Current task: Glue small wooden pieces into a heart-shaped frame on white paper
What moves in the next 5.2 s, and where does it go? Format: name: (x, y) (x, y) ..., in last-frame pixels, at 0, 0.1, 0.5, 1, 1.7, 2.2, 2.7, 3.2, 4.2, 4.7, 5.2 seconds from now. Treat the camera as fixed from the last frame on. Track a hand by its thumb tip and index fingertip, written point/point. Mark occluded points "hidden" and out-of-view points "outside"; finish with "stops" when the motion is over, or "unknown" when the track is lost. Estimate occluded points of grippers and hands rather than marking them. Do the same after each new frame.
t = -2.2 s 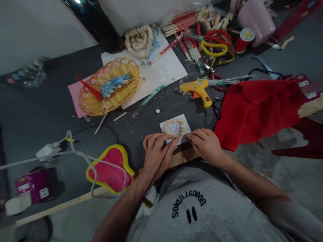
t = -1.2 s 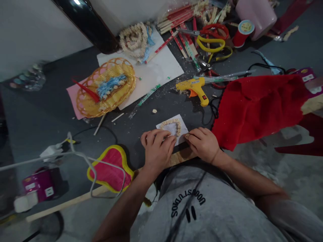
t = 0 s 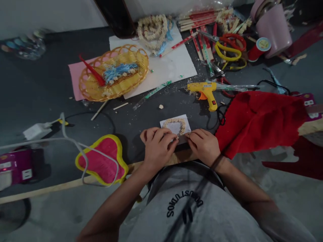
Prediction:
left hand: (176, 139)/(175, 138) (175, 139)/(175, 139) (173, 140)/(174, 140) (166, 147)/(167, 144) (169, 147)/(169, 144) (171, 145)/(171, 143) (175, 152)/(175, 151) (171, 148)/(178, 144) (168, 148)/(174, 145) stops
right hand: (187, 138)/(186, 138) (187, 138)/(186, 139) (184, 139)/(183, 141) (177, 140)/(181, 141) (179, 141)/(181, 141) (181, 146)/(179, 145) (180, 155)/(178, 156) (186, 142)/(186, 143) (184, 139)/(184, 143) stops

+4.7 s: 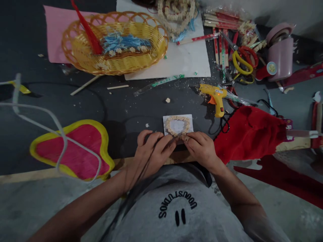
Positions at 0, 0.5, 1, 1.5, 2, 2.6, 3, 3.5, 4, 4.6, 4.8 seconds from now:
left hand: (169, 145)/(174, 144) (170, 145)/(176, 142) (171, 144)/(177, 142) (170, 145)/(177, 142) (170, 144)/(177, 141) (171, 145)/(178, 141) (170, 145)/(178, 141) (171, 145)/(177, 142) (170, 146)/(177, 141) (158, 134)/(167, 128) (112, 83)/(110, 69)

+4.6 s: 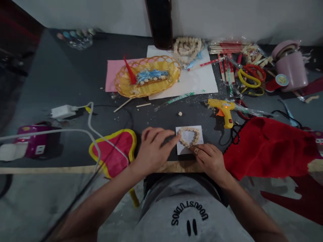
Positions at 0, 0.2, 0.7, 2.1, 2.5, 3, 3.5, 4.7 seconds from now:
left hand: (171, 141)/(179, 137) (142, 103)/(141, 94) (140, 79)/(145, 80) (139, 82)/(142, 77) (138, 75)/(140, 67) (172, 145)/(176, 143) (182, 150)/(184, 149) (183, 149)/(185, 148)
right hand: (195, 150)/(194, 153) (194, 151)/(194, 154) (197, 150)/(195, 153) (188, 116)/(180, 106) (150, 76)/(148, 77) (156, 57)/(164, 71) (206, 138)/(201, 138) (191, 150)/(191, 150)

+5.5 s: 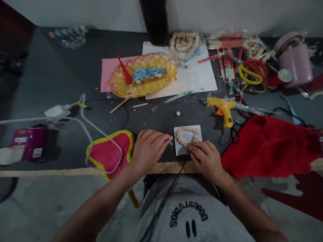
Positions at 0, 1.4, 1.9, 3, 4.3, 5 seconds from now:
small wooden piece: hidden (155, 120) (155, 120) (155, 120) (157, 121) (185, 147)
left hand: (169, 139)/(169, 138) (124, 62)/(127, 61) (152, 64)/(157, 64) (152, 69)/(156, 66) (154, 123)/(155, 120) (181, 151)/(183, 148)
right hand: (191, 151)/(190, 151) (198, 144)/(192, 144) (197, 146)/(192, 145) (203, 149)/(198, 148) (198, 150)/(195, 149) (192, 151)/(192, 148)

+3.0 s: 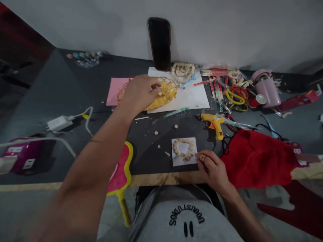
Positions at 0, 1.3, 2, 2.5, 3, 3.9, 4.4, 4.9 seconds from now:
small wooden piece: (156, 132) (157, 134) (182, 159) (182, 157) stops
left hand: (158, 92)/(160, 89) (155, 136)/(155, 133) (179, 162)/(181, 160) (178, 162)/(181, 159) (180, 162)/(183, 160) (182, 159)/(183, 156) (180, 158)/(184, 157) (177, 158)/(181, 158)
right hand: (198, 160)/(194, 159) (195, 161)/(192, 161) (189, 163)/(189, 160) (187, 162)/(185, 161) (188, 166)/(187, 165) (192, 162)/(192, 163) stops

